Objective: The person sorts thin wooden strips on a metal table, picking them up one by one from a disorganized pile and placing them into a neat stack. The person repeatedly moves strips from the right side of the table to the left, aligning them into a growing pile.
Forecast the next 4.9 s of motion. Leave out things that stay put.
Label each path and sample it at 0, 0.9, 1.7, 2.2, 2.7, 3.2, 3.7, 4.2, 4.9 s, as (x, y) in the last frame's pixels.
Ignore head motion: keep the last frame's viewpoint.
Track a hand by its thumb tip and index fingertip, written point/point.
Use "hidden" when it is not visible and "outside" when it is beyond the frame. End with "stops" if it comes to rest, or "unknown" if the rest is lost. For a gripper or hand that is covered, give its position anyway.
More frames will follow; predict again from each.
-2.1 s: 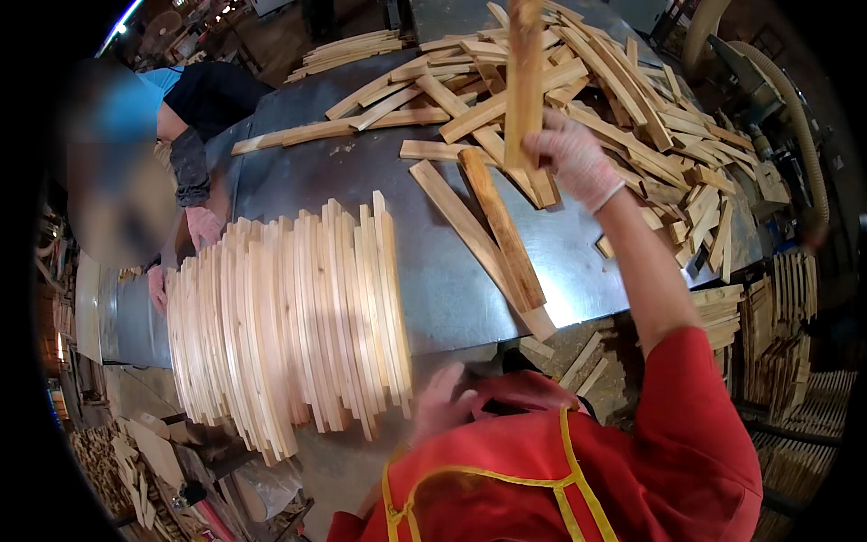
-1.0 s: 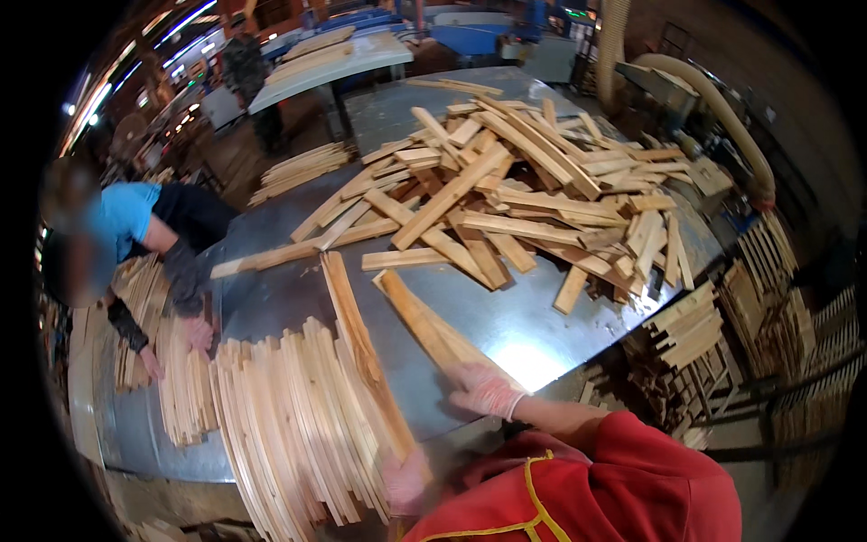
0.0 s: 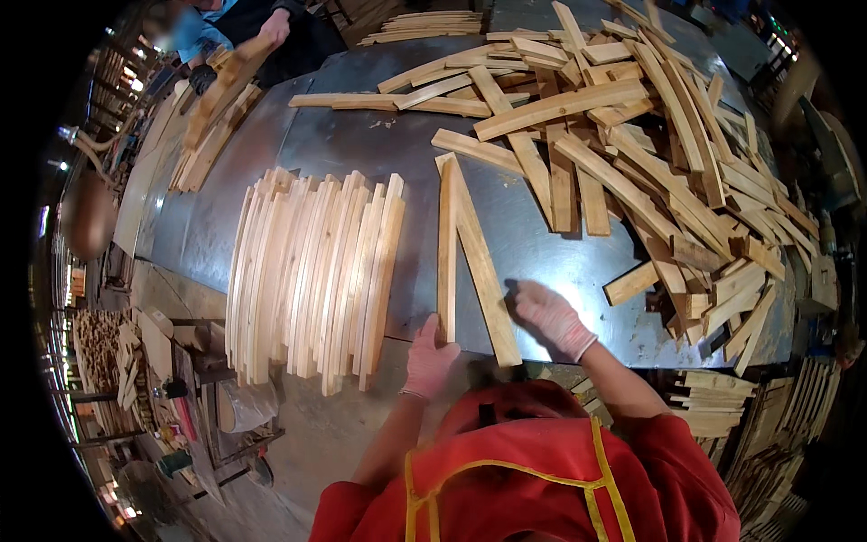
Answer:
orange-brown wooden strip: (447, 251) (720, 447) (728, 414) (712, 426) (712, 426) hidden hidden hidden hidden
pale wide wooden strip: (480, 264) (485, 252) (457, 243) (467, 280) (395, 274) (397, 280) (397, 280) hidden hidden
tan wooden strip: (562, 176) (562, 176) (562, 176) (562, 176) (562, 176) (537, 194) (520, 272) (401, 274) hidden
tan wooden strip: (592, 190) (592, 190) (592, 190) (592, 190) (592, 190) (563, 202) (538, 240) (494, 286) (408, 280)
long wooden strip: (561, 107) (561, 107) (561, 107) (561, 107) (561, 107) (561, 107) (561, 107) (561, 107) (539, 144)
left hand: (453, 346)/(436, 319) (494, 318)/(475, 282) (468, 311)/(446, 279) (459, 334)/(461, 321) (400, 347)/(380, 320) (498, 335)/(485, 310) (492, 338)/(489, 327) (404, 349)/(387, 327) (417, 341)/(387, 304)
right hand: (518, 303)/(514, 284) (689, 435)/(692, 439) (700, 411)/(705, 414) (659, 401)/(664, 388) (597, 266)/(596, 253) (533, 282)/(529, 273) (535, 302)/(533, 286) (477, 350)/(504, 307) (526, 165)/(524, 168)

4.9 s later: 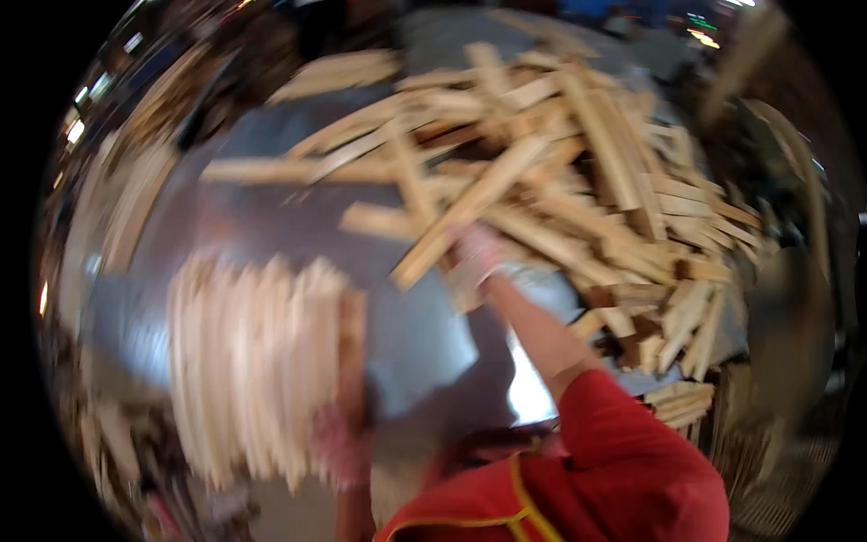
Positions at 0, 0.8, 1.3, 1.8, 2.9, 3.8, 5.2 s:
long wooden strip: (470, 207) (362, 371) (370, 376) hidden hidden hidden hidden
light wooden strip: (413, 183) (430, 224) (412, 244) (355, 377) (355, 377) hidden hidden
bundle of wooden strips: (203, 366) (203, 366) (203, 366) (203, 366) (203, 366) (215, 372) outside
left hand: (373, 427)/(336, 398) (372, 432)/(349, 408) (371, 443)/(365, 421) (319, 413)/(297, 386) (235, 433)/(214, 415) (202, 392)/(195, 382) outside
right hand: (458, 233)/(456, 236) (462, 281)/(478, 255) (420, 319)/(437, 281) (375, 384)/(376, 367) (410, 371)/(416, 347) (210, 400)/(238, 391) outside

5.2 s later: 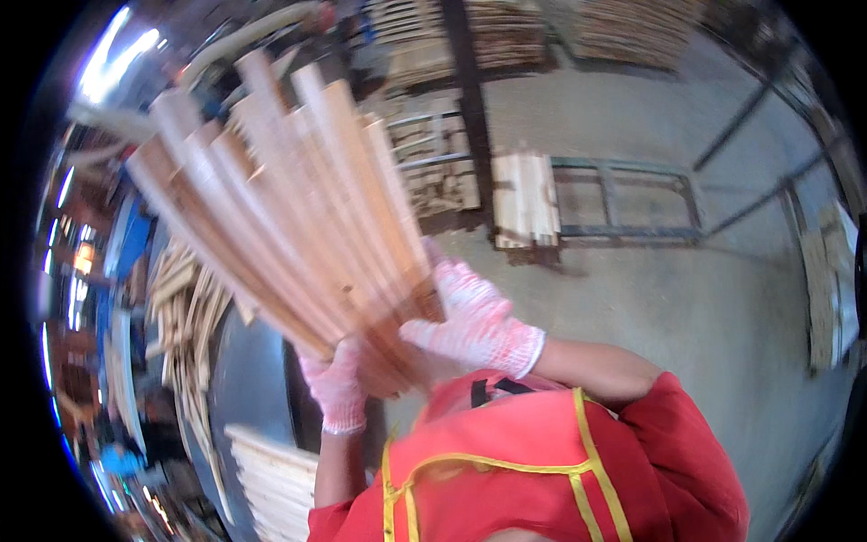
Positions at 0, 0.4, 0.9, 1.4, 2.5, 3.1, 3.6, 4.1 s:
bundle of wooden strips: (305, 224) (172, 365) (198, 382) (303, 291) (622, 212) (575, 198) (574, 205) (574, 205)
left hand: (345, 335)/(310, 311) (208, 403)/(184, 401) (239, 411)/(238, 416) (302, 385)/(268, 363) (605, 218)/(588, 207) (563, 199)/(553, 199) (544, 311)/(527, 313) (499, 309)/(490, 314)
right hand: (408, 327)/(435, 237) (219, 370)/(191, 310) (238, 388)/(223, 348) (344, 371)/(363, 336) (633, 245)/(634, 244) (590, 213)/(590, 211) (607, 236)/(602, 233) (492, 179)/(479, 159)

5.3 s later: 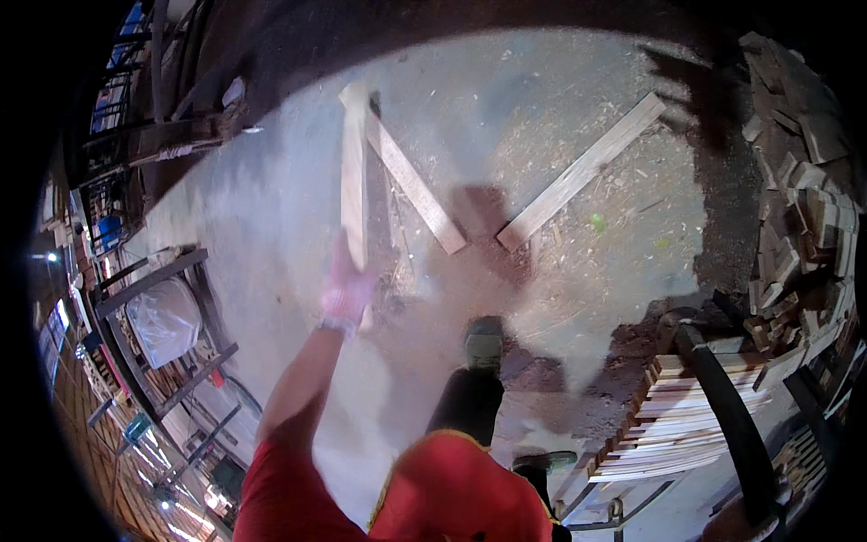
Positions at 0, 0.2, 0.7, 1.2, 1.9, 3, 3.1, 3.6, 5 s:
pale flat wooden strip: (354, 183) (383, 137) (583, 150) (440, 358) hidden hidden hidden hidden hidden
pale flat wooden strip: (406, 176) (406, 176) (596, 160) (382, 524) hidden hidden hidden hidden hidden
pale flat wooden strip: (580, 171) (580, 171) (607, 161) (491, 352) hidden hidden hidden hidden hidden
left hand: (369, 268)/(338, 232) (432, 208)/(389, 195) (531, 229)/(516, 187) (433, 509)/(421, 436) unknown

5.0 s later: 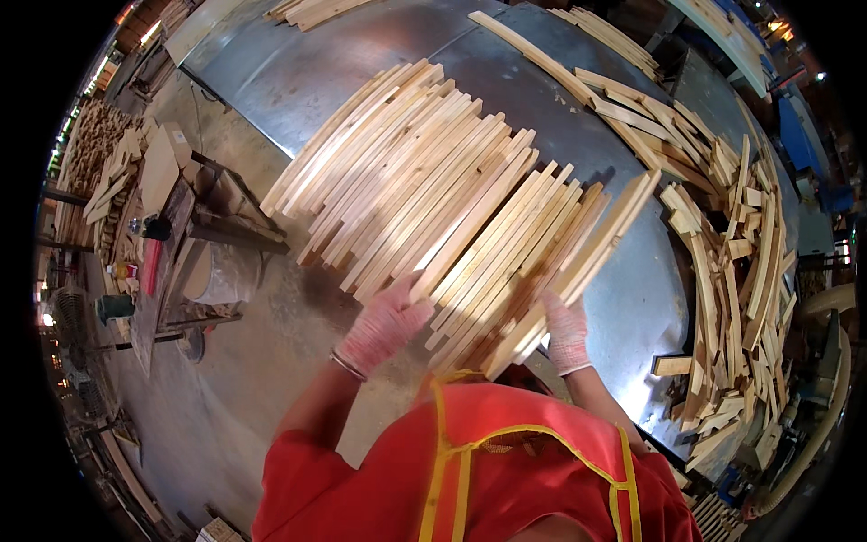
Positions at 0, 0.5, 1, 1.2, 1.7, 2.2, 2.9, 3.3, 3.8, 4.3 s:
pair of wooden strips: hidden hidden hidden (725, 309) (666, 320) (566, 269) (533, 259) (535, 278) (535, 278) hidden
wide wooden strip: hidden hidden hidden hidden (707, 327) (707, 327) (614, 291) (580, 288) (574, 289) (553, 239)
tan wooden strip: hidden hidden hidden hidden hidden hidden hidden (694, 213) (607, 307) (573, 284)
left hand: (431, 307)/(428, 283) (501, 279)/(478, 252) (381, 222)/(359, 184) (474, 280)/(478, 239) (570, 348)/(559, 328) (550, 333)/(550, 312) (519, 321)/(527, 296) (539, 327)/(542, 296) (540, 363)/(542, 332) (531, 327)/(521, 293)
right hand: (543, 290)/(558, 277) (480, 339)/(483, 306) (599, 327)/(603, 309) (706, 292)/(726, 279) (675, 328)/(679, 311) (643, 349)/(661, 323) (634, 250)/(640, 243) (715, 225)/(733, 223) (580, 344)/(589, 319) (567, 307)/(569, 274)

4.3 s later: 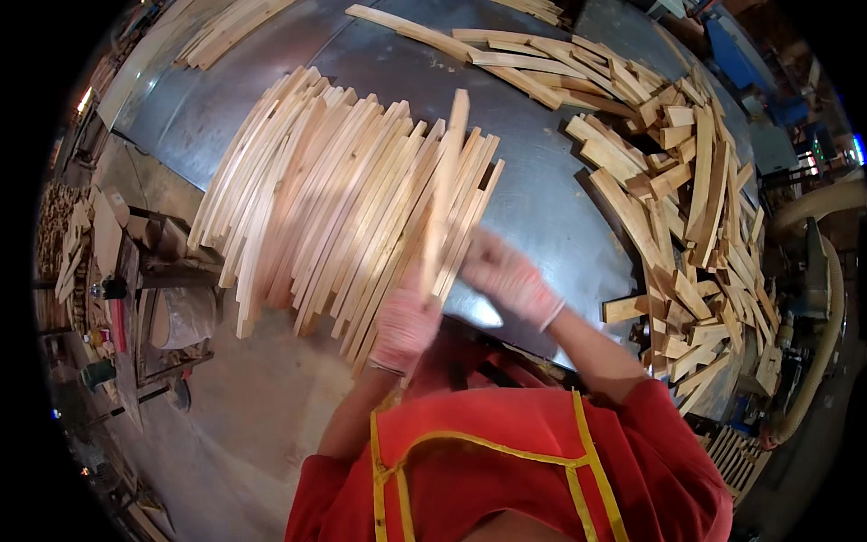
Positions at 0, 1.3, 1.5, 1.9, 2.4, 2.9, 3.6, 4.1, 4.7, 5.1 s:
thin pale wooden strip: hidden hidden hidden hidden hidden hidden (681, 322) (520, 235) (469, 210) hidden
light wooden strip: hidden hidden hidden hidden hidden hidden hidden (574, 277) (537, 274) (556, 287)
pale curved wooden strip: hidden hidden hidden hidden hidden (699, 355) (699, 355) (699, 355) (691, 358) (559, 290)
left hand: (436, 298)/(419, 265) (359, 253)/(341, 243) (370, 249)/(337, 218) (343, 243)/(322, 231) (300, 244)/(277, 202) (368, 272)/(356, 234) (553, 356)/(567, 308) (461, 314)/(463, 284) (478, 271)/(495, 234) (539, 316)/(529, 292)
right hand: (458, 269)/(463, 234) (416, 293)/(443, 261) (420, 292)/(448, 257) (418, 291)/(443, 259) (402, 291)/(436, 264) (704, 316)/(709, 311) (688, 308)/(700, 313) (607, 342)/(610, 330) (691, 349)/(684, 346) (520, 336)/(523, 326)

